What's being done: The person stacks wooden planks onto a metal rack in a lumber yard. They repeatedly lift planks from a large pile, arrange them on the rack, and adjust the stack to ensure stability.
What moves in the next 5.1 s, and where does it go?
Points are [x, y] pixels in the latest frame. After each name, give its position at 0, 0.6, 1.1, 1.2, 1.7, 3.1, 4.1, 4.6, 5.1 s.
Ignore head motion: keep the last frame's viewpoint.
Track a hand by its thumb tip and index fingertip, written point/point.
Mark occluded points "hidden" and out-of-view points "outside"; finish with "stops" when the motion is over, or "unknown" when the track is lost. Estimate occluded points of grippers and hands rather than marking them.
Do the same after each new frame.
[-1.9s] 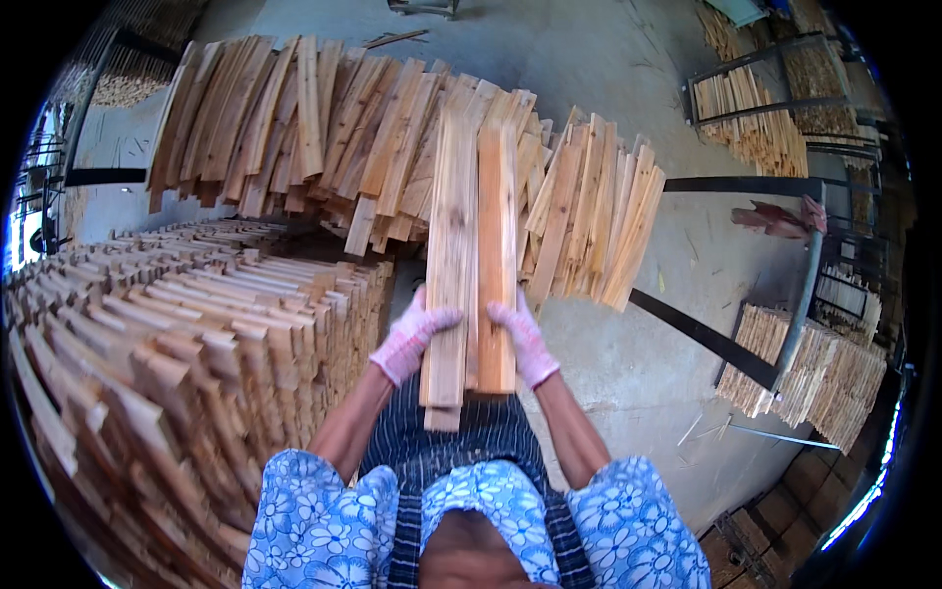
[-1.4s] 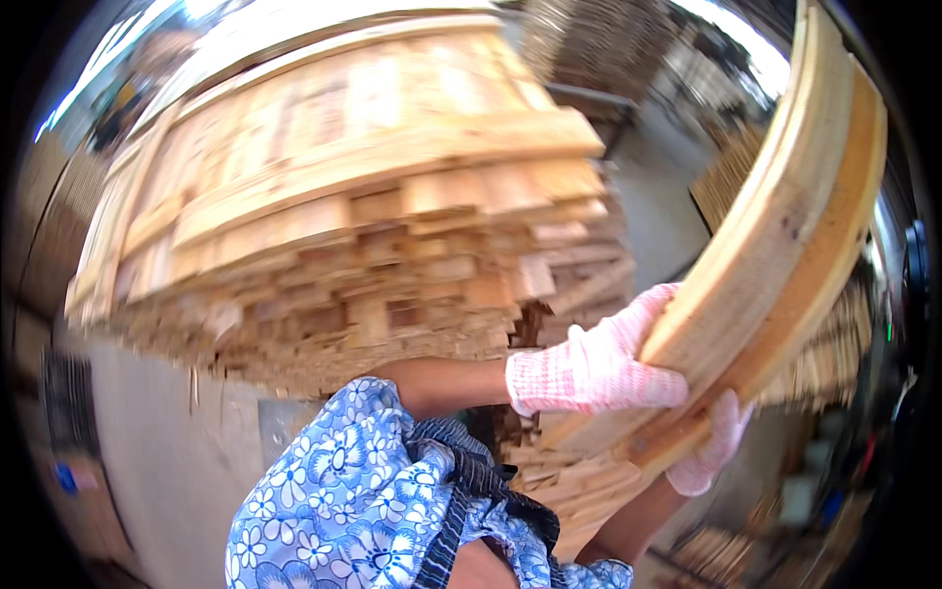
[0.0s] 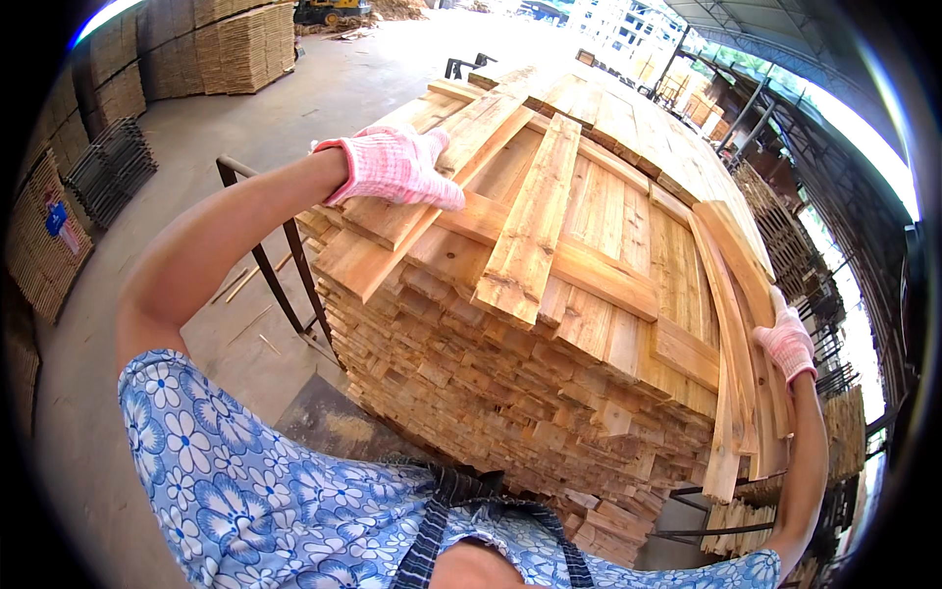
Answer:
bundle of wooden planks: [533, 221] [543, 221] [546, 224] [542, 225] [513, 202] [453, 175] [492, 204] [495, 207] [502, 205]
left hand: [447, 202]/[426, 146] [405, 162]/[397, 125] [490, 176]/[481, 135] [489, 166]/[475, 132] [414, 127]/[404, 123] [412, 103]/[383, 101] [397, 120]/[373, 111] [376, 115]/[372, 112] [381, 119]/[378, 113]
right hand: [760, 333]/[776, 282] [617, 223]/[641, 193] [603, 209]/[628, 183] [598, 209]/[625, 183] [555, 170]/[581, 152] [610, 198]/[623, 177] [590, 178]/[591, 172] [751, 319]/[774, 308] [669, 217]/[688, 210]

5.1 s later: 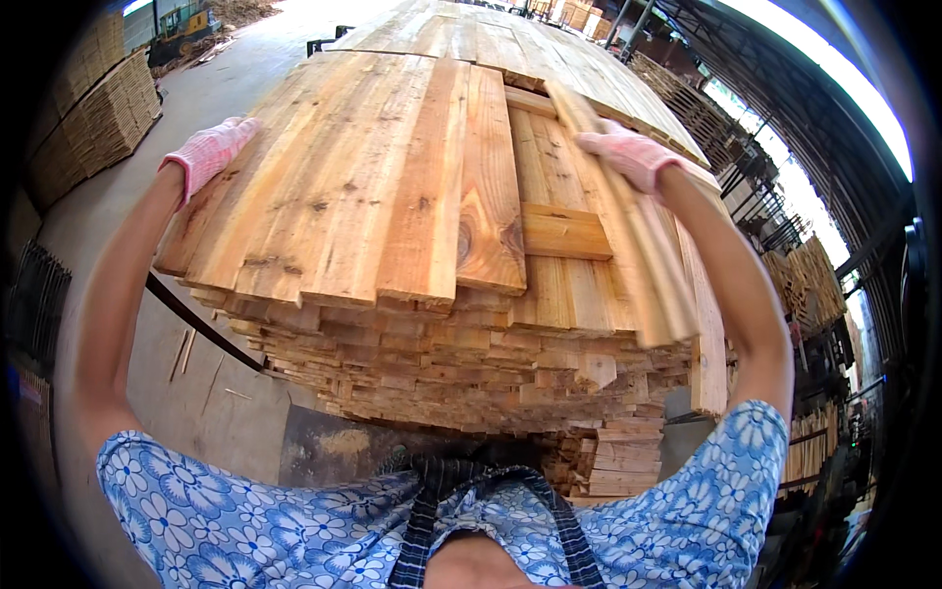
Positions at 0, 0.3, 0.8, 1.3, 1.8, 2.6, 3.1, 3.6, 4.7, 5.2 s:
bundle of wooden planks: [390, 177] [416, 176] [415, 178] [426, 177] [424, 192] [313, 164] stops
bundle of wooden planks: hidden hidden hidden hidden hidden hidden [598, 422] [591, 428] [581, 444] [643, 402]
left hand: [240, 135]/[237, 129] [251, 131]/[237, 127] [245, 132]/[231, 131] [253, 131]/[233, 128] [246, 136]/[223, 125] [578, 431]/[590, 411] [559, 441]/[551, 433] [565, 435]/[559, 417] [547, 463]/[537, 463] [619, 436]/[611, 415]
right hand: [570, 139]/[589, 127] [524, 121]/[550, 108] [659, 204]/[680, 171] [552, 120]/[567, 108] [583, 139]/[578, 128] [690, 403]/[696, 393] [531, 486]/[525, 489] [563, 457]/[560, 473] [566, 469]/[556, 474] [638, 431]/[641, 429]

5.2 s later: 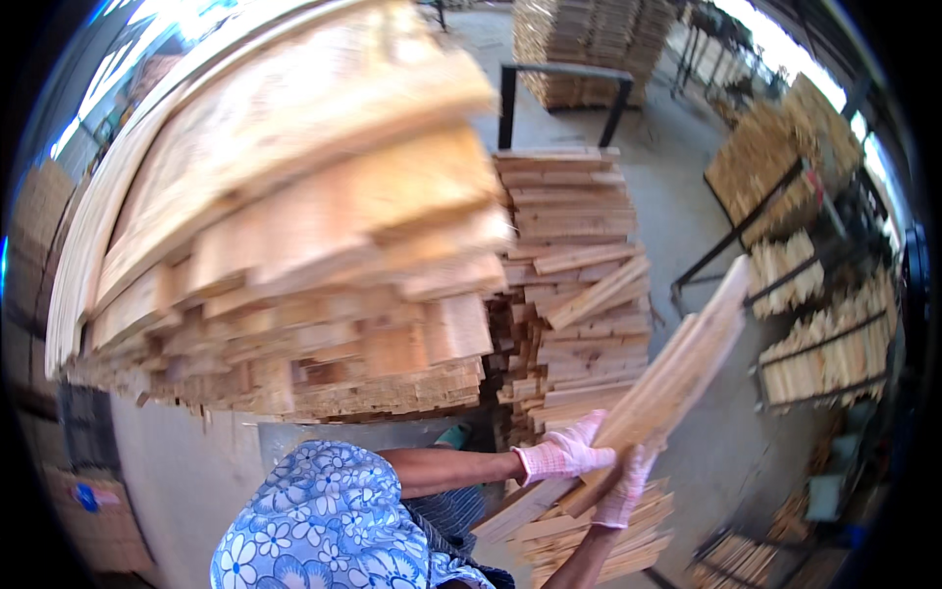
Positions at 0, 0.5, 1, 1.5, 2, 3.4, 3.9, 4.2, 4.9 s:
bundle of wooden planks: [648, 398] [522, 14] [205, 136] [155, 179] [131, 187] [161, 185] [176, 177] [187, 167] [187, 160]
reddish wooden plank: hidden hidden [166, 214] [51, 325] [77, 321] [93, 271] [96, 276] [80, 275] [164, 156]
left hand: [609, 458]/[601, 411] [537, 438]/[452, 133] [121, 132]/[143, 119] [55, 300]/[48, 263] [66, 277]/[63, 244] [88, 236]/[87, 201] [89, 236]/[89, 202] [76, 243]/[78, 205] [92, 75]/[141, 36]
right hand: [641, 450]/[652, 430] [766, 80]/[672, 46] [290, 85]/[369, 18] [293, 81]/outside [213, 100]/[243, 65] [206, 103]/[252, 33] [215, 79]/[282, 19] [259, 44]/[316, 5] outside

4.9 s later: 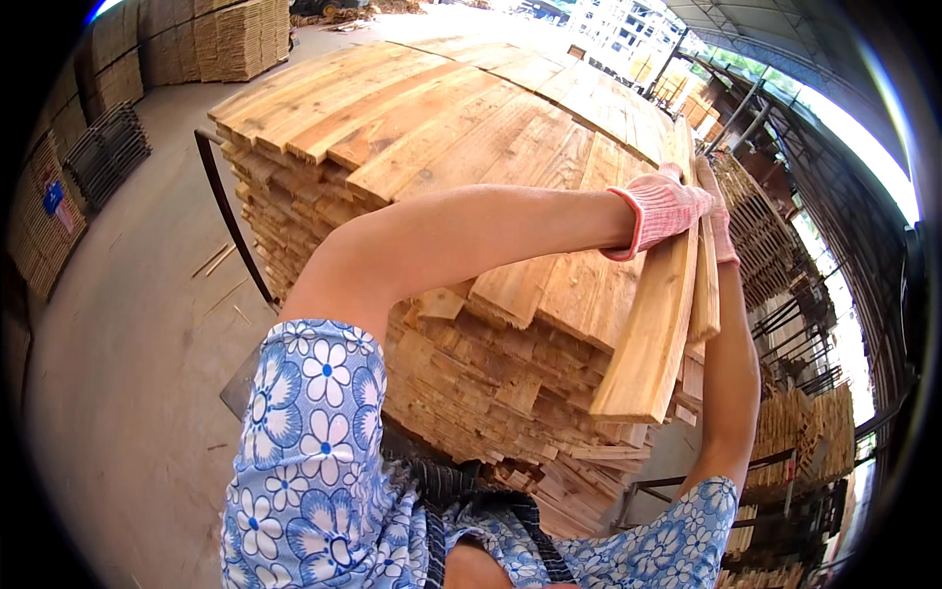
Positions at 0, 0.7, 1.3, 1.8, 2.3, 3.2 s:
bundle of wooden planks: [633, 258] [579, 236] [595, 218] stops
reddish wooden plank: [662, 272] [360, 321] [439, 277] [306, 242] [317, 194] [705, 297]
left hand: [691, 213]/[677, 191] [345, 308]/[340, 265] [447, 288]/[431, 246] [294, 221]/[292, 206] [290, 138]/[299, 158] [665, 442]/[696, 392]
right hand: [695, 157]/[661, 160] [660, 235]/[656, 228] [667, 230]/[660, 221] [675, 239]/[669, 229] [672, 223]/[685, 203] [693, 273]/[697, 264]

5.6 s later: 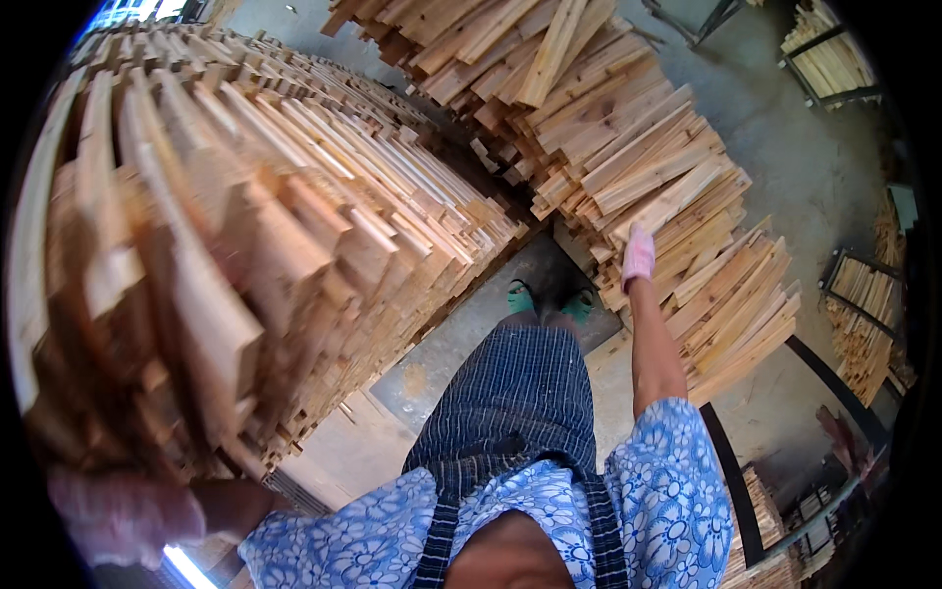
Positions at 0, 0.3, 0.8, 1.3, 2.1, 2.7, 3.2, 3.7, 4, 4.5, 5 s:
pale knotty wooden plank: [674, 199] [694, 89] hidden hidden hidden hidden hidden hidden hidden hidden hidden
right hand: [635, 223]/[627, 229] [653, 241]/[657, 214] unknown

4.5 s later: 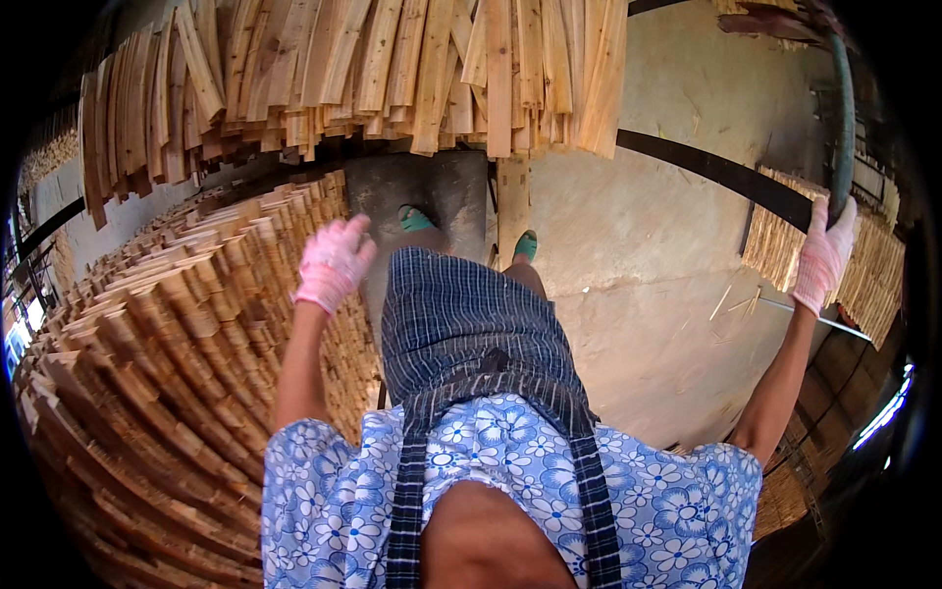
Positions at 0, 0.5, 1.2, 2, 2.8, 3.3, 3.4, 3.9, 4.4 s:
left hand: [369, 243]/[360, 220] [560, 201]/[554, 189] [718, 146]/[704, 103] [688, 93]/[671, 74] [604, 113]/[581, 119] [597, 148]/[586, 160] [611, 120]/[605, 140] [571, 7]/[566, 25] [594, 39]/[587, 55]
right hand: [822, 196]/[845, 194] [825, 121]/[838, 109] [836, 137]/[855, 122] [625, 190]/[624, 181] [637, 77]/[630, 65] outside outside outside/[602, 11] [634, 31]/[634, 46]

